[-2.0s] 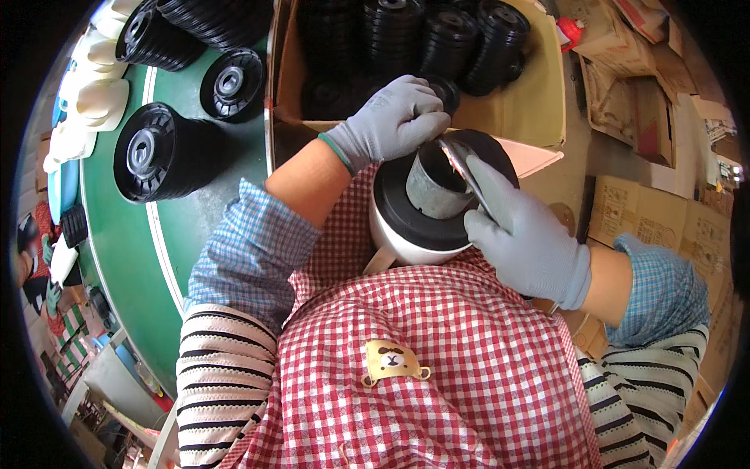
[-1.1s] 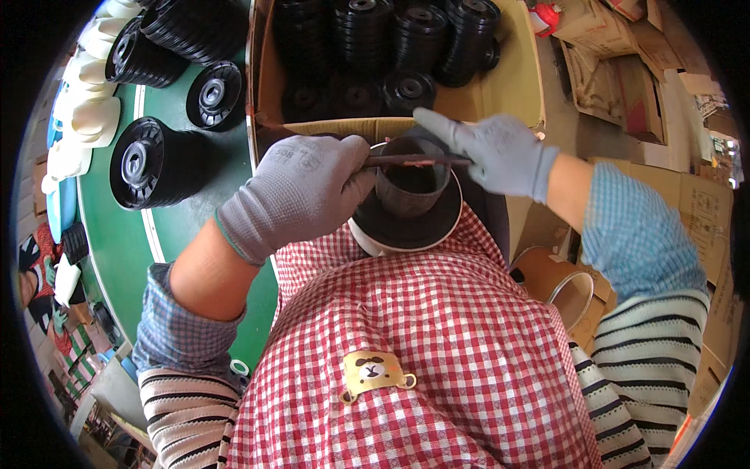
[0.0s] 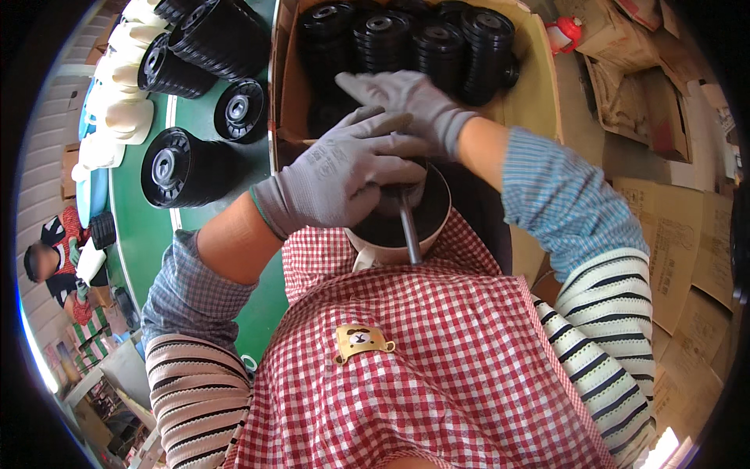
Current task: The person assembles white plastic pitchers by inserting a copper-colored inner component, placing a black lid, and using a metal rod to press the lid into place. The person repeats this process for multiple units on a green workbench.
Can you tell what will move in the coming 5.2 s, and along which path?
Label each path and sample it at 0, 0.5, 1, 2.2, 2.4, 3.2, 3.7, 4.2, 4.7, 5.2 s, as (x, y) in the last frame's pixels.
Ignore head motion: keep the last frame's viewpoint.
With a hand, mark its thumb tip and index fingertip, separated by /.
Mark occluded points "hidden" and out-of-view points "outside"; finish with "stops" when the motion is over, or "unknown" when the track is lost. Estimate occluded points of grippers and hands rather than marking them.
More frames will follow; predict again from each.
white plastic pitcher: (393, 251) (393, 251) (393, 251) (363, 250) (362, 250) (355, 245) (387, 239) (374, 243) (373, 242) (361, 242)
round black lid: (398, 216) (378, 206) (398, 223) (378, 196) (379, 194) (368, 197) (366, 183) (387, 193) (384, 193) (374, 192)
metal rod tool with cylindrical socket: (403, 202) (394, 179) (411, 189) (241, 242) (238, 247) stops
left hand: (366, 188)/(415, 173) (396, 129)/(402, 120) (386, 180)/(389, 161) (230, 251)/(229, 250) (229, 241)/(225, 234) (373, 144)/(391, 116) (406, 251)/(417, 185) (368, 183)/(375, 130) (360, 150)/(376, 124) (375, 131)/(386, 104)
right hand: (367, 123)/(337, 70) (399, 206)/(385, 116) (458, 204)/(407, 141) (386, 181)/(380, 144) (385, 178)/(380, 139) (368, 184)/(367, 118) (381, 166)/(364, 114) (391, 167)/(380, 109) (381, 178)/(380, 112) (364, 187)/(366, 112)

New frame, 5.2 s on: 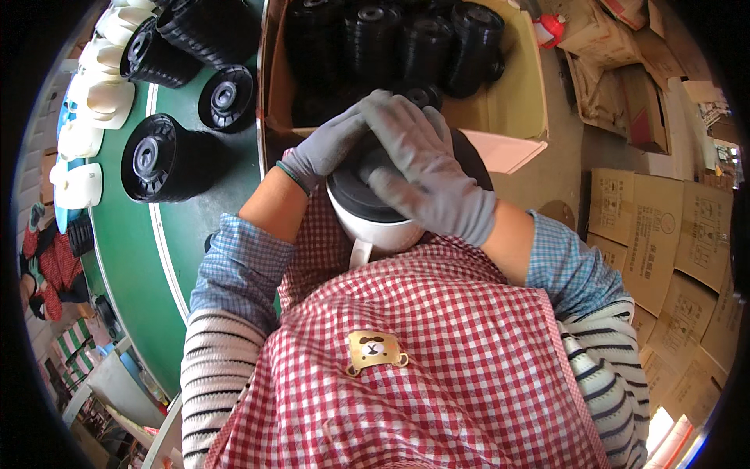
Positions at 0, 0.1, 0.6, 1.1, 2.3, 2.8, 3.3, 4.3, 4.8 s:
white plastic pitcher: (379, 229) (384, 228) (390, 219) (345, 196) (401, 231) (404, 238) (329, 236) (377, 158) (242, 315)
round black lid: (381, 178) (384, 181) (379, 169) hidden (308, 217) (281, 247) (252, 281) (239, 311) (239, 311)
copper-colored inner flask: hidden hidden hidden (385, 183) (442, 235) (438, 254) (398, 224) (349, 188) (306, 240)
left hand: (379, 116)/(387, 91) (374, 131)/(389, 105) (376, 225)/(374, 150) (246, 209)/(274, 182) (329, 177)/(372, 174) (320, 180)/(376, 170) (231, 279)/(258, 235) (215, 317)/(206, 299) (237, 279)/(240, 238)
right hand: (373, 173)/(374, 96) (383, 179)/(374, 110) (441, 100)/(430, 78) (447, 204)/(443, 142) (453, 320)/(496, 225) (454, 352)/(508, 258) (405, 228)/(380, 162) (414, 166)/(402, 142) (281, 380)/(188, 282)

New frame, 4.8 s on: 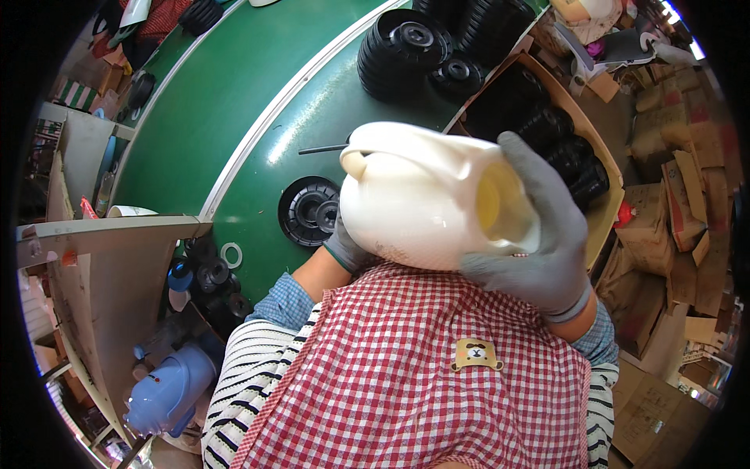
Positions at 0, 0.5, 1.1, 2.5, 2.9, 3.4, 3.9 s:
white plastic pitcher: (434, 197) (527, 147) (307, 86) (292, 92) stops
copper-colored inner flask: (426, 208) (365, 213) (319, 260) (302, 214) (324, 237) (291, 243) (266, 257)
white sealing ring: hidden hidden hidden (314, 170) (349, 213) (312, 222) (261, 242)
left hand: (393, 176)/(417, 155) (357, 191)/(384, 184) (256, 248)/(317, 226) (251, 228)/(289, 196) (284, 234)/(324, 217) (240, 243)/(277, 211) (242, 248)/(252, 229)
right hand: (462, 268)/(510, 135) (647, 162)/(606, 123) (313, 53)/(334, 14) (329, 190)/(319, 173) (361, 250)/(345, 215) (329, 200)/(315, 156) (342, 200)/(343, 194)

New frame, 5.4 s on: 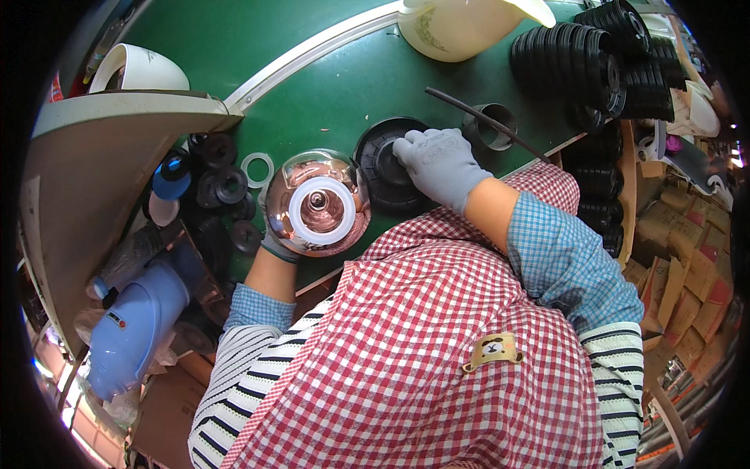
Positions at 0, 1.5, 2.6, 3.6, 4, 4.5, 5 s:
white plastic pitcher: (463, 23) (463, 23) (463, 23) (463, 23) (463, 23) (463, 23) (501, 2)
round black lid: (395, 164) (398, 172) (397, 176) (397, 181) (398, 183) (437, 187) (437, 187)
copper-colored inner flask: (318, 203) (323, 203) (324, 204) (326, 208) (326, 210) (283, 187) (285, 134)
white sealing ring: (322, 211) (331, 207) (327, 202) (331, 199) (331, 200) (264, 182) (286, 115)
small black disc: (394, 162) (394, 168) (393, 181) (397, 188) (400, 184) (412, 176) (412, 176)
left hand: (296, 163)/(324, 172) (298, 161)/(340, 170) (303, 189)/(329, 164) (331, 206)/(345, 176) (295, 180)/(336, 168) (255, 168)/(284, 151) (253, 115)/(286, 101)
right hand: (407, 160)/(404, 153) (398, 160)/(400, 148) (405, 184)/(399, 178) (404, 191)/(398, 177) (404, 178)/(409, 152) (406, 89)/(431, 29) (505, 22)/outside

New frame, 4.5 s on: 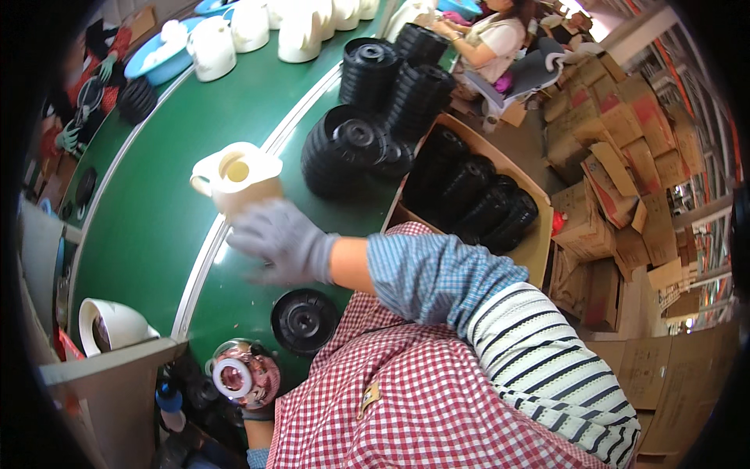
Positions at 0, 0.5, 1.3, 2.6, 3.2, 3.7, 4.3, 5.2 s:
white plastic pitcher: (243, 182) (245, 188) (435, 319) (432, 309) (429, 311) (436, 299) (490, 253) (465, 284)
copper-colored inner flask: (246, 374) (220, 338) (406, 306) (433, 313) (432, 318) (443, 301) (483, 243) (463, 276)
white sealing ring: (232, 378) (214, 326) hidden hidden hidden hidden hidden hidden
left hand: (219, 371)/(231, 350) (194, 336)/(208, 316) (391, 295)/(394, 264) (388, 270)/(409, 259) (381, 273)/(402, 268) (350, 296)/(379, 278) (466, 291)/(476, 274) (416, 260)/(434, 238)
right hand: (248, 279)/(229, 239) (252, 203)/(262, 118) (456, 365)/(477, 267) (466, 373)/(518, 276) (475, 378)/(527, 280) (469, 360)/(510, 265) (551, 271)/(543, 238) (493, 275)/(496, 253)

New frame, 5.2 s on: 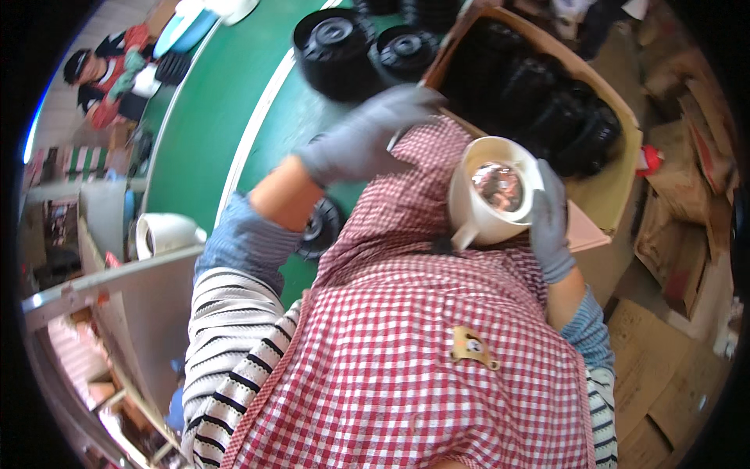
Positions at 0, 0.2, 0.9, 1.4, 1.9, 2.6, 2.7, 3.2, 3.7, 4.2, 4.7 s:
white plastic pitcher: (492, 197) (494, 194) (513, 196) stops
round black lid: (320, 227) (320, 227) (501, 78) (529, 151) (510, 176) (515, 175) (514, 173) (513, 176) (520, 176) (513, 171) (513, 173)
left hand: (412, 159)/(432, 131) (263, 188)/(258, 190) (454, 74)/(456, 36) (496, 105)/(512, 135) (493, 149)/(508, 158) (494, 173)/(499, 168) (489, 196)/(503, 161) (489, 200)/(505, 176) (503, 196)/(507, 176) (488, 129)/(503, 143) (487, 203)/(505, 158)
right hand: (535, 191)/(542, 163) (540, 194)/(544, 167) (580, 87)/(543, 61) (567, 176)/(550, 154) (536, 193)/(536, 194) (549, 187)/(527, 174) (544, 207)/(531, 164) (527, 225)/(528, 163) (537, 223)/(526, 163) (526, 220)/(528, 164) (538, 223)/(535, 154)

